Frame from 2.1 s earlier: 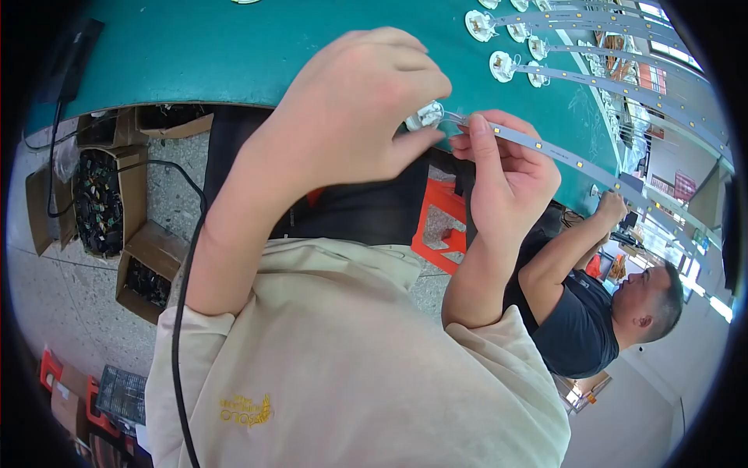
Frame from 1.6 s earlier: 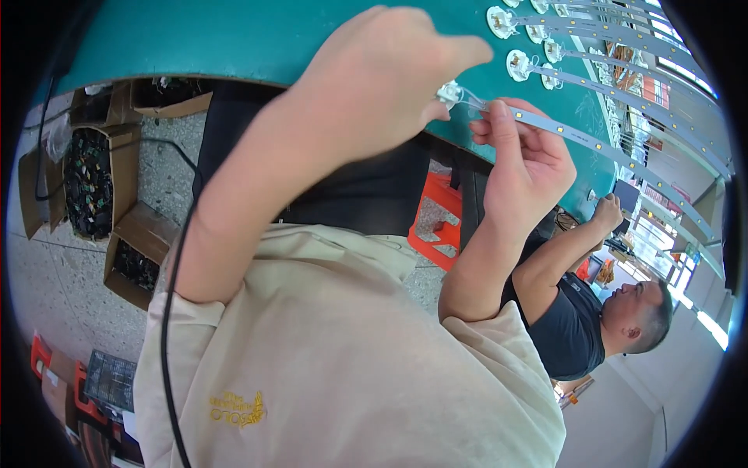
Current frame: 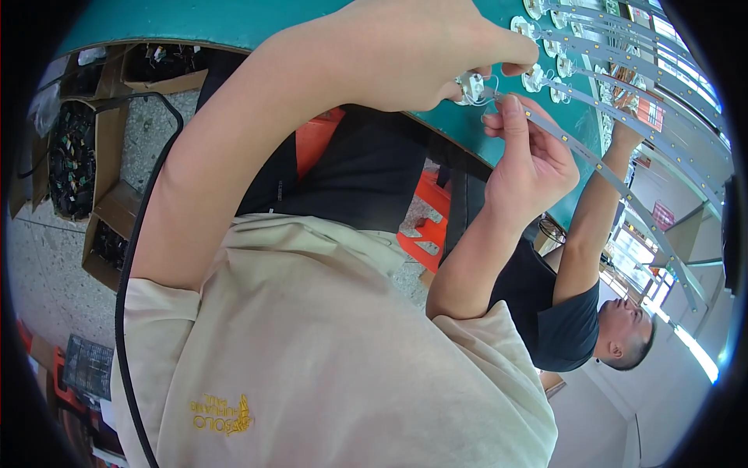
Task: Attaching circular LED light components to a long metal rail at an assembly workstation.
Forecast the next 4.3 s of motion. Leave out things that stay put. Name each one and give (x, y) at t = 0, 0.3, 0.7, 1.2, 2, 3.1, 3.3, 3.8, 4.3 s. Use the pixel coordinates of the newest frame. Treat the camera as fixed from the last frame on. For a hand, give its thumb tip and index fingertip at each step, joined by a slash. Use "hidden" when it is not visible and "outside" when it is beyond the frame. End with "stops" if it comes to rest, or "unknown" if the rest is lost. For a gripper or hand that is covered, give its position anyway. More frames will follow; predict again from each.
LED strip with round white base: (596, 163) (596, 160) (593, 162) (603, 128) (594, 125) (617, 126) (617, 141) (623, 111) (612, 105)
left hand: (472, 72)/(492, 63) (472, 72)/(497, 62) (469, 73)/(498, 61) (462, 75)/(484, 60) (460, 76)/(478, 58) (447, 94)/(511, 52) (447, 83)/(500, 50) (447, 84)/(497, 50) (444, 94)/(490, 62)
right hand: (508, 98)/(511, 90) (507, 96)/(510, 87) (501, 93)/(506, 87) (500, 84)/(506, 78) (496, 85)/(497, 92) (487, 80)/(488, 84) (488, 81)/(491, 80) stops

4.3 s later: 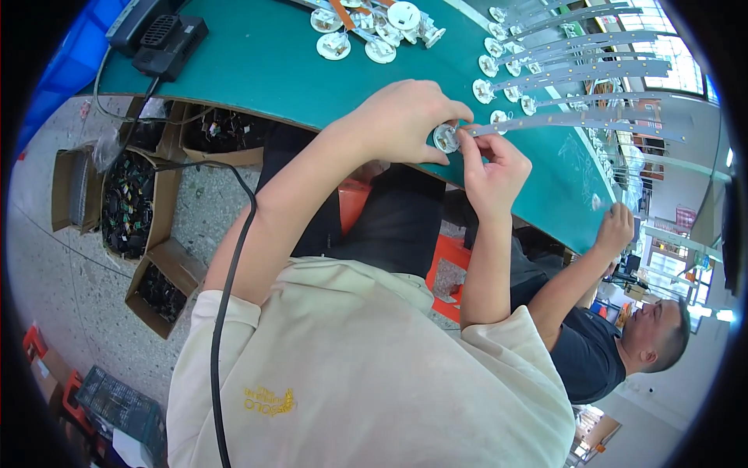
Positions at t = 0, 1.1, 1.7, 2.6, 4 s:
LED strip with round white base: (555, 118) (618, 200) (559, 149) (565, 156) (605, 140)
left hand: (439, 150)/(464, 120) (511, 208)/(530, 169) (471, 152)/(482, 133) (470, 160)/(500, 116) (470, 142)/(478, 89)
right hand: (466, 133)/(470, 133) (550, 188)/(556, 176) (490, 153)/(491, 156) (489, 151)/(491, 155) (536, 134)/(538, 138)

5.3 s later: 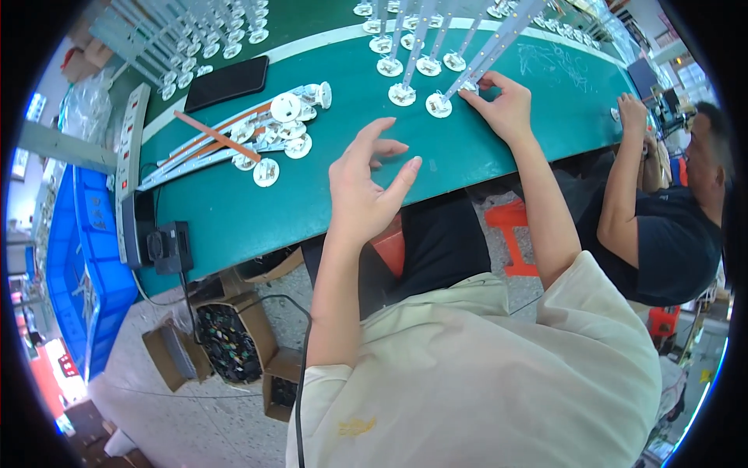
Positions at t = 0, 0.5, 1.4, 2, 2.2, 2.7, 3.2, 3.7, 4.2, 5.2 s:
LED strip with round white base: (503, 44) (496, 48) (507, 79) (511, 83) (521, 76) (533, 74) (540, 76) (525, 71) (541, 64) (525, 37)
left hand: (415, 162)/(391, 121) (412, 164)/(392, 128) (490, 164)/(488, 127) (498, 161)/(489, 125) (499, 162)/(489, 125) (499, 165)/(492, 126) (499, 167)/(492, 126) (499, 163)/(488, 127) (490, 179)/(487, 143) (343, 192)/(330, 191)
right hand: (465, 92)/(478, 78) (469, 91)/(472, 64) (488, 114)/(480, 93) (494, 118)/(489, 102) (491, 111)/(491, 100) (494, 106)/(497, 101) (494, 110)/(498, 105) (506, 121)/(506, 110) (483, 122)/(488, 107) (489, 127)/(498, 127)

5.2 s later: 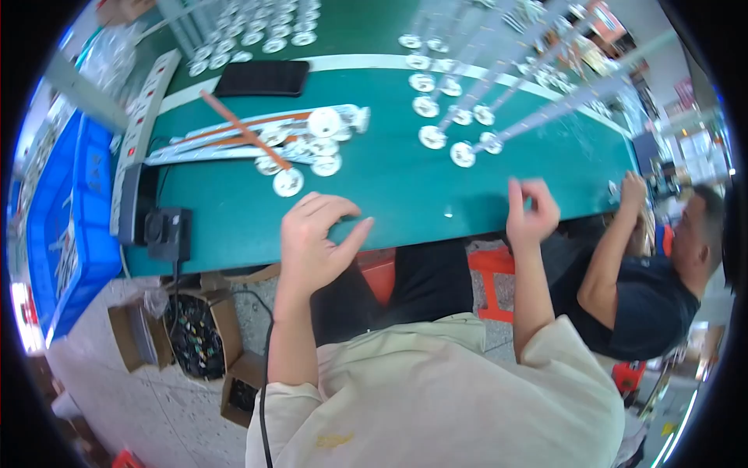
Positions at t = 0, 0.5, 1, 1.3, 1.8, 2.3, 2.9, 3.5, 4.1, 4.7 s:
LED strip with round white base: (245, 131) (245, 131) (311, 86) (444, 98) (477, 157) (453, 153) (449, 172) (436, 182) (432, 196) (417, 183)
left hand: (363, 220)/(352, 215) (293, 199)/(296, 212) (326, 196)/(313, 191) (380, 209)/(366, 177) (368, 212)/(376, 183) (370, 213)/(379, 192) (375, 209)/(378, 200) (379, 221)/(379, 198) stops
right hand: (502, 183)/(511, 185) (300, 150)/(303, 141) (341, 159)/(344, 154) (391, 182)/(390, 176) (401, 203)/(403, 200) (400, 192)/(403, 188) (405, 195)/(407, 191) (401, 198)/(403, 188) (402, 202)/(402, 192) (399, 202)/(399, 195)

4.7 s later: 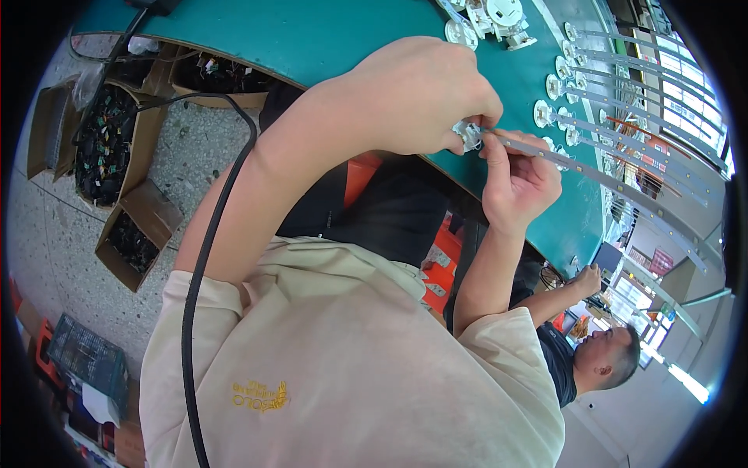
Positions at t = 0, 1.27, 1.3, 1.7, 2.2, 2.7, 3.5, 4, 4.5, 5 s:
LED strip with round white base: (608, 181) (682, 250) (683, 256) (685, 315) (665, 374) (642, 184) (656, 153) hidden hidden hidden
left hand: (450, 136)/(472, 117) (515, 245)/(503, 179) (516, 244)/(501, 178) (510, 245)/(507, 198) (542, 319)/(579, 250) (435, 44)/(424, 51) (402, 28)/(397, 31) (427, 38)/(410, 34) (423, 47)/(410, 41) (511, 43)/(512, 14)
right hand: (486, 138)/(494, 133) (545, 166)/(551, 160) (544, 167)/(548, 161) (577, 191)/(557, 183) (605, 271)/(618, 278) (588, 151)/(588, 152) (594, 204)/(590, 206) outside outside (565, 15)/(562, 10)

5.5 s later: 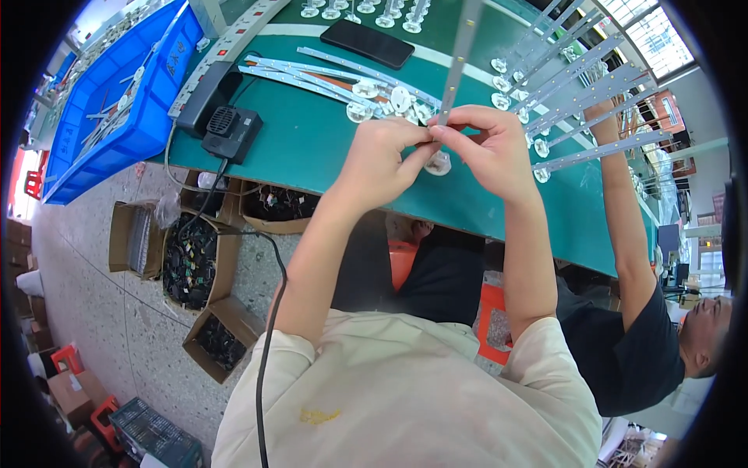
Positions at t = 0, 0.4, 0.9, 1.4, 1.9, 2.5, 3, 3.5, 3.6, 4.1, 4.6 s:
LED strip with round white base: (459, 58) (508, 82) (518, 112) (517, 115) (531, 121) (528, 136) (531, 159) (513, 169) (511, 169) (508, 171) (495, 148)
left hand: (433, 149)/(432, 136) (430, 179)/(422, 161) (420, 181)/(424, 171) (422, 182)/(424, 172) (424, 179)/(425, 173) (422, 182)/(425, 172) (424, 193)/(433, 157) (427, 189)/(432, 149) (429, 189)/(433, 148) (425, 184)/(431, 149) (425, 185)/(428, 157)
right hand: (440, 128)/(437, 119) (443, 147)/(442, 145) (453, 153)/(451, 150) (449, 156)/(448, 153) (457, 158)/(457, 156) (441, 175)/(444, 171) (442, 179)/(446, 179) (443, 176)/(448, 171) (441, 177)/(446, 172) (438, 178)/(443, 171) (438, 171)/(442, 169)

